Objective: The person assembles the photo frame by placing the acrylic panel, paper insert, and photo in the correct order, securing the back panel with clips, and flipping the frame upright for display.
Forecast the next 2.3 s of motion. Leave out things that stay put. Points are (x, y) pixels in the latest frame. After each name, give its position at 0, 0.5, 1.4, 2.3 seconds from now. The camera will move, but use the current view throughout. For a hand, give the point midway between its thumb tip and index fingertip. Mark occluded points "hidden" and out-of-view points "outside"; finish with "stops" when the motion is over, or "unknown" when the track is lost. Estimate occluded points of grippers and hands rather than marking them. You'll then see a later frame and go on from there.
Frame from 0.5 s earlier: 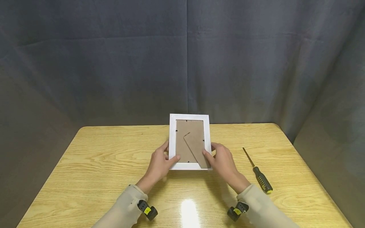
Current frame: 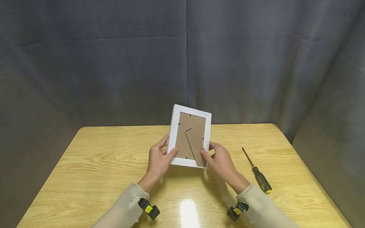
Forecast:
white photo frame: (190, 136) (190, 131) (196, 132) (203, 135)
left hand: (175, 140) (175, 136) (189, 143) (202, 155)
right hand: (203, 146) (202, 138) (198, 133) (204, 134)

